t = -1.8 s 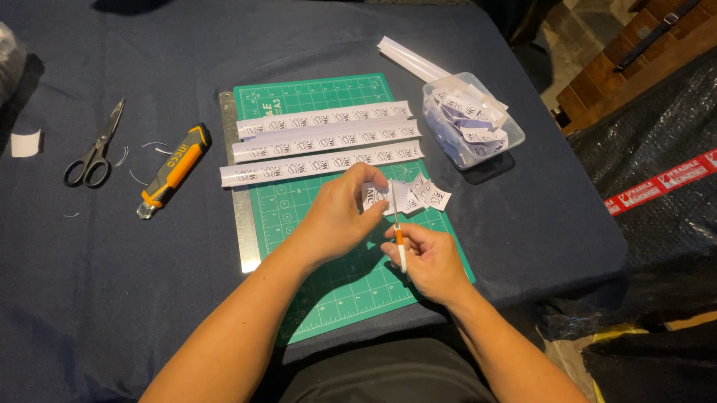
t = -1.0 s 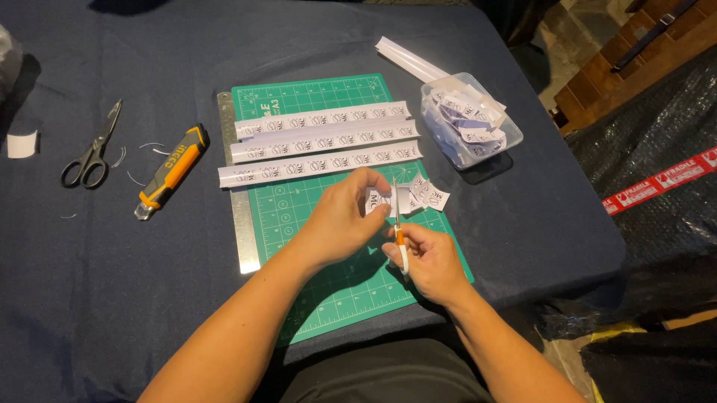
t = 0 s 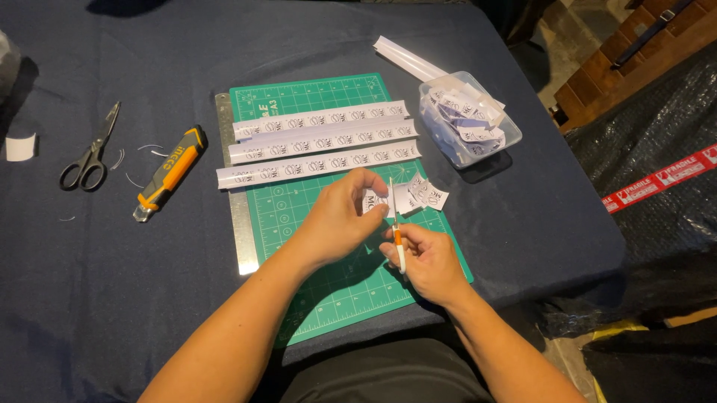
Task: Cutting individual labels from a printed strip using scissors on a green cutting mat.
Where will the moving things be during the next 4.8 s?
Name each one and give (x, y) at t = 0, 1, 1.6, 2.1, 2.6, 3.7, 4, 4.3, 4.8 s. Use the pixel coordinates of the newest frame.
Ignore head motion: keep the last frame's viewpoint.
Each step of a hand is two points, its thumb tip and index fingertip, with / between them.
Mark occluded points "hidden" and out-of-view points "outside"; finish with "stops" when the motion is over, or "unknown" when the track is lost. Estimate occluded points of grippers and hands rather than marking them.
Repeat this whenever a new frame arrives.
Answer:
orange and white scissors: (397, 233) (463, 210) (458, 208) (450, 209) (462, 206) (494, 214) (492, 215) stops
small printed label: (374, 201) hidden (359, 226) (359, 226) (359, 223) hidden hidden hidden hidden
white paper scrap: hidden hidden hidden (129, 154) (127, 174) stops
bunch of printed labels: (422, 195) (422, 195) (422, 195) (422, 195) (422, 195) (502, 127) (504, 119) (515, 128) hidden
left hand: (378, 212)/(381, 193) (393, 203)/(385, 202) (369, 195)/(364, 199) (112, 149)/(111, 145) (350, 228)/(346, 210) (466, 128)/(460, 126) (510, 119)/(496, 102) (509, 152)/(483, 133) (472, 131)/(450, 126)
right hand: (383, 247)/(385, 238) (445, 211)/(441, 206) (442, 213)/(439, 205) (433, 214)/(431, 208) (444, 208)/(442, 201) (477, 214)/(474, 208) (475, 217)/(470, 211) stops

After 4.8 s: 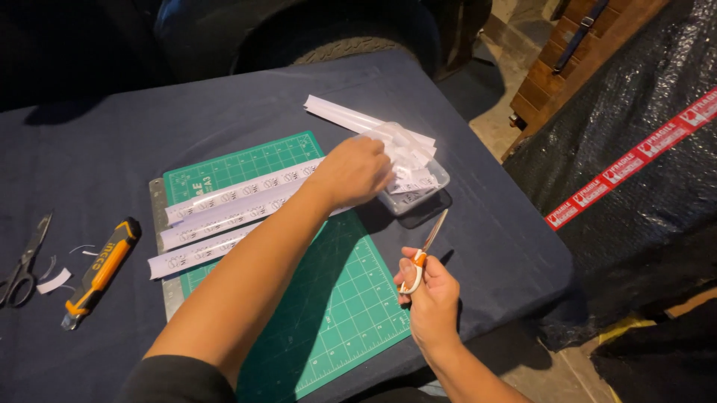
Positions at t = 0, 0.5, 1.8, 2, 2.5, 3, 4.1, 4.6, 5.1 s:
orange and white scissors: (421, 256) (423, 254) (414, 252) (412, 253) (411, 255) (407, 251) (378, 218) (373, 221) (413, 178)
printed label strip: (218, 249) (248, 239) (240, 278) (238, 283) (234, 286) (235, 282) (210, 284) (196, 282) (238, 250)
left hand: (395, 176)/(375, 174) (310, 215)/(287, 207) (302, 245)/(296, 238) (303, 251)/(295, 245) (305, 247)/(293, 254) (310, 250)/(302, 252) (298, 242)/(288, 247) (287, 232)/(281, 237) (279, 247)/(265, 206)
right hand: (404, 262)/(401, 253) (407, 261)/(404, 252) (397, 259)/(398, 250) (395, 261)/(397, 251) (393, 261)/(395, 251) (389, 260)/(391, 249) (356, 232)/(363, 216) (349, 241)/(359, 216) (390, 183)/(403, 167)

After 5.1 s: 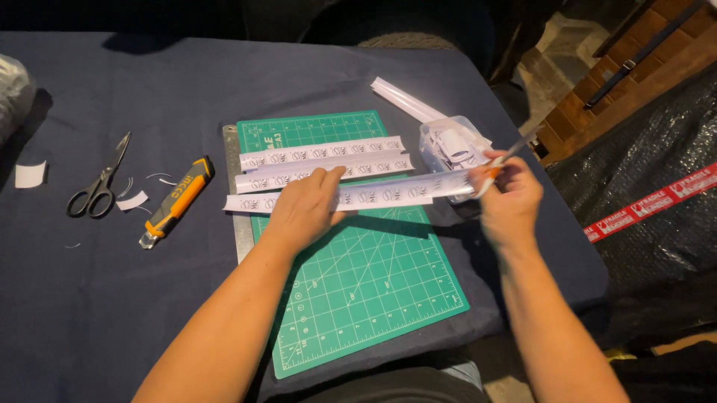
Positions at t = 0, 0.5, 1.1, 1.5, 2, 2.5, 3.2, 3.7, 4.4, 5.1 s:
orange and white scissors: (495, 168) (614, 153) (445, 200) (423, 235) (400, 274) (387, 264) stops
printed label strip: (375, 193) (449, 147) (311, 224) (300, 228) (288, 230) (292, 229) (298, 228) stops
printed label strip: (329, 201) (305, 197) stops
left hand: (344, 212)/(341, 170) (336, 178)/(325, 148) (368, 212)/(357, 217) (371, 208)/(352, 217) (359, 206)/(350, 217) (362, 208)/(353, 219) (370, 211)/(357, 223) (370, 214)/(357, 225) stops
right hand: (471, 169)/(487, 156) (582, 152)/(599, 138) (421, 204)/(431, 189) (407, 251)/(406, 232) (390, 298)/(387, 272) (377, 288)/(373, 262) stops

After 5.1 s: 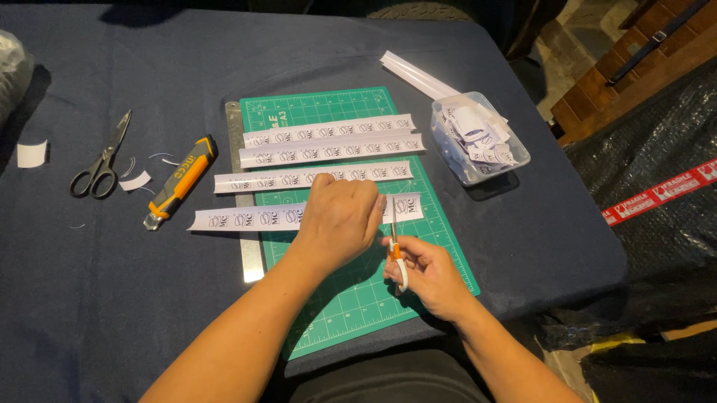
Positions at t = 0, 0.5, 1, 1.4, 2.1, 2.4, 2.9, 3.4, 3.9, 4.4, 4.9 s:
orange and white scissors: (395, 247) (395, 248) (395, 248) (395, 248) (426, 214) (452, 199) (413, 254) (412, 249) stops
printed label strip: (306, 215) (305, 216) (305, 218) (302, 218) (304, 223) (333, 208) stops
left hand: (382, 198)/(366, 208) (381, 198)/(365, 208) (379, 196)/(367, 210) (379, 196)/(366, 209) (395, 216)/(380, 224) (377, 198)/(367, 208) (376, 192)/(363, 208) (385, 201)/(369, 211) stops
right hand: (385, 267)/(381, 243) (385, 267)/(381, 243) (386, 266)/(383, 244) (387, 265)/(384, 247) (396, 228)/(406, 206) (428, 205)/(440, 187) (399, 268)/(396, 249) (397, 264)/(395, 245) stops

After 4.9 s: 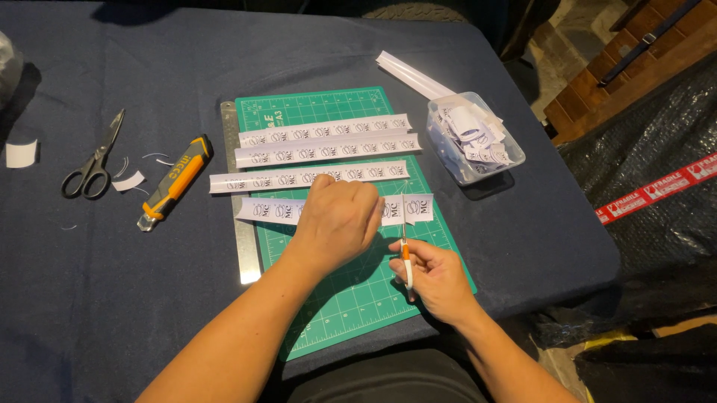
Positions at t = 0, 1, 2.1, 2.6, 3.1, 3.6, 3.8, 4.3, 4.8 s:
orange and white scissors: (404, 249) (458, 201) (404, 252) (403, 252) (403, 251) (402, 252) (403, 252) (445, 209) (410, 259)
printed label strip: (334, 209) (347, 217) (344, 216) (344, 216) (345, 216) (343, 215) (330, 216) (350, 217) (345, 209)
right hand: (390, 264)/(391, 249) (430, 208)/(442, 191) (390, 267)/(389, 254) (390, 266)/(390, 252) (389, 266)/(390, 253) (389, 266)/(390, 254) (388, 266)/(389, 255) (415, 220)/(428, 200) (398, 275)/(392, 259)

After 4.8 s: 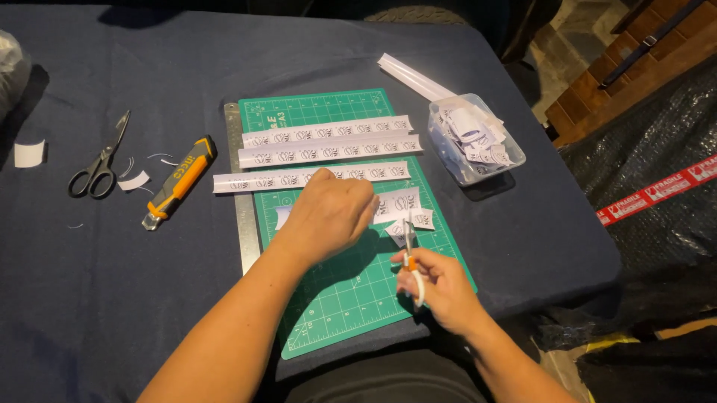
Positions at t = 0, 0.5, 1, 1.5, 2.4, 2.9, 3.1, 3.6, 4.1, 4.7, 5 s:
orange and white scissors: (411, 260) (402, 258) (402, 257) (402, 257) (403, 257) (442, 209) (444, 210) (405, 255) stops
printed label strip: (347, 209) (354, 219) (355, 220) (355, 219) (342, 221) (362, 216) (385, 211) (389, 215) stops
left hand: (373, 200)/(360, 208) (382, 207)/(368, 219) (383, 208)/(370, 219) (383, 207)/(369, 218) (382, 209)/(368, 218) (386, 211)/(372, 211) (376, 205)/(368, 211) (380, 206)/(366, 215) stops
right hand: (399, 275)/(394, 259) (392, 273)/(389, 259) (390, 272)/(389, 259) (389, 272)/(390, 258) (390, 272)/(390, 260) (415, 218)/(426, 202) (423, 221)/(427, 208) (393, 270)/(390, 255) stops

